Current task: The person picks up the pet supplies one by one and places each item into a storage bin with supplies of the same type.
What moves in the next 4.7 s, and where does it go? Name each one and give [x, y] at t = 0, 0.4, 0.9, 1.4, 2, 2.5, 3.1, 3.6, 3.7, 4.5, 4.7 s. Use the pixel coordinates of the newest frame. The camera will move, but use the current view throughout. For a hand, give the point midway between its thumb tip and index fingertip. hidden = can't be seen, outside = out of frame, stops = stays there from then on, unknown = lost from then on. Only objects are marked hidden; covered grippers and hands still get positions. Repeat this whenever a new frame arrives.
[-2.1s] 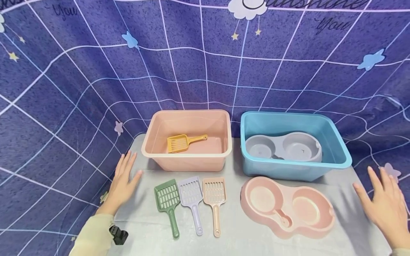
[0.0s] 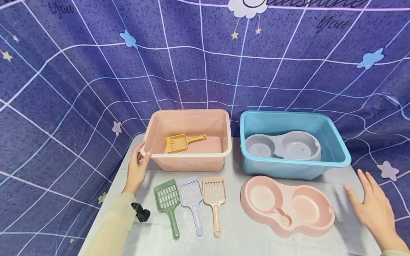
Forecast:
right hand: [349, 179] [349, 179] [349, 182] [342, 187] [331, 190] [315, 189] [276, 191] [260, 195] [257, 195] [234, 199] [233, 200]

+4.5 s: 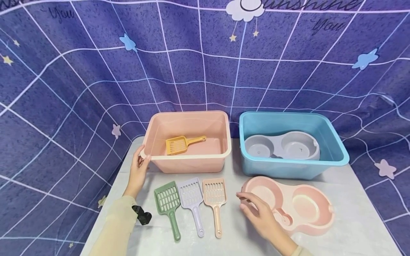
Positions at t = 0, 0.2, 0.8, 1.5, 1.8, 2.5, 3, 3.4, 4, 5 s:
right hand: [235, 199] [234, 201] [227, 209] [221, 212] [219, 213] [216, 215] [215, 213] [214, 214] [214, 212] [217, 213]

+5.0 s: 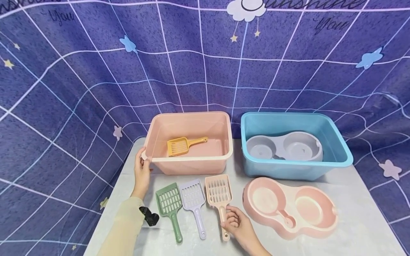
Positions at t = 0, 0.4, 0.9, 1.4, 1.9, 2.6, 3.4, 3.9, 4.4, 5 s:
peach pink litter scoop: [220, 201] [221, 200] [220, 198] [222, 195] [221, 190] [221, 183] [222, 176] [221, 169] [217, 159] [215, 145]
right hand: [219, 215] [220, 214] [220, 214] [221, 212] [220, 208] [220, 200] [221, 193] [221, 185] [217, 176] [215, 160]

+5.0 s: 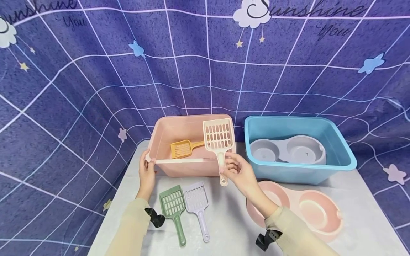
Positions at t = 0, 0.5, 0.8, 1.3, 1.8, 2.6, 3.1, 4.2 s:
peach pink litter scoop: [219, 147] [226, 137] [225, 131] [224, 126] [224, 123] [220, 125] [213, 149] [213, 149]
right hand: [219, 162] [219, 151] [218, 146] [215, 140] [216, 136] [215, 137] stops

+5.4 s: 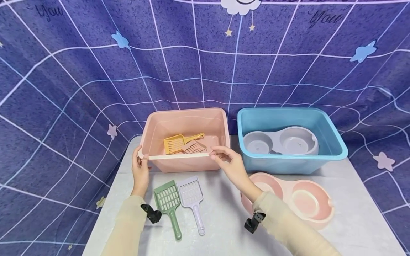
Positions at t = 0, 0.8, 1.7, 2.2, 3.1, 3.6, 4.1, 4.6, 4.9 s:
right hand: [208, 153] [206, 169] [202, 185] [201, 196] [198, 211] [196, 213] stops

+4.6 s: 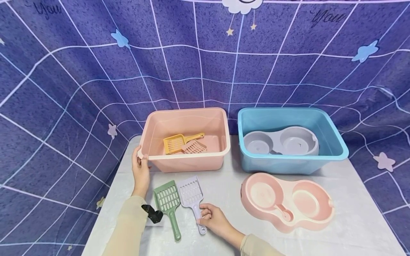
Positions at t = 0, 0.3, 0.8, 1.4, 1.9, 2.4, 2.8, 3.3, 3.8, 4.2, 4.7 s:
lavender litter scoop: [193, 199] [193, 199] [194, 199] [195, 200] [197, 197] [197, 197] [197, 197] [198, 196] [199, 197] [200, 195] [201, 190]
right hand: [194, 214] [195, 214] [196, 214] [198, 215] [199, 212] [199, 213] [200, 213] [201, 213] [202, 214] [203, 214] [204, 209]

